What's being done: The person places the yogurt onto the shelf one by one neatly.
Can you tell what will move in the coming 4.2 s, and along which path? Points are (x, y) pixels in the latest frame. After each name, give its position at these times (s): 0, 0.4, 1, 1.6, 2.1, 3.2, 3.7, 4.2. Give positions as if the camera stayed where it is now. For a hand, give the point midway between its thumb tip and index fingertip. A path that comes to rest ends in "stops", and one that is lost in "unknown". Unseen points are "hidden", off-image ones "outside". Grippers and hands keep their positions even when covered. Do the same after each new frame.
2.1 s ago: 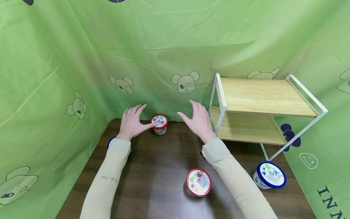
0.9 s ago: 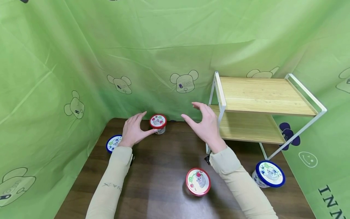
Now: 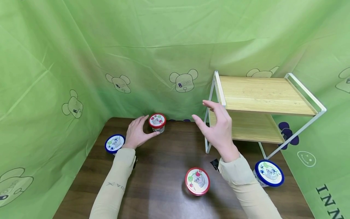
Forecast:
right hand: (203, 108) (221, 105) (251, 98) (285, 95) (300, 98) (315, 102) (321, 103) (323, 104)

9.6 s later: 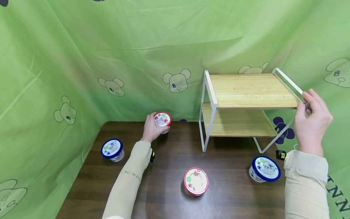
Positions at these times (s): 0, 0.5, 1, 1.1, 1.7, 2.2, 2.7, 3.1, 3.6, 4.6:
red-lidded strawberry yogurt cup: (162, 122) (163, 119) (164, 108) (164, 107) (168, 103) (170, 102) (173, 105) (178, 107) (183, 110) (196, 116)
left hand: (165, 120) (166, 117) (168, 106) (168, 103) (172, 98) (174, 98) (178, 100) (182, 103) (188, 105) (201, 113)

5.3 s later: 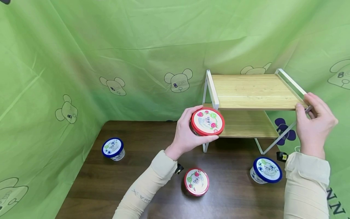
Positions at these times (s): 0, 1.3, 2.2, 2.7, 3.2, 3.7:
red-lidded strawberry yogurt cup: (207, 123) (233, 128) (241, 117) (244, 106) (245, 94) (245, 81)
left hand: (214, 122) (239, 130) (246, 118) (248, 105) (250, 92) (250, 78)

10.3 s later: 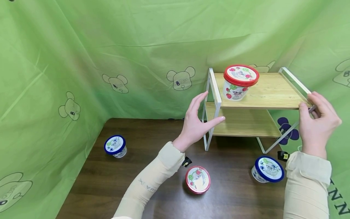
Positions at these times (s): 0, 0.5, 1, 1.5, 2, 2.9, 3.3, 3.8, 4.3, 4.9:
left hand: (220, 104) (210, 105) (199, 111) (178, 112) (149, 112) (111, 121) (107, 125) (109, 131) (113, 137) (115, 143)

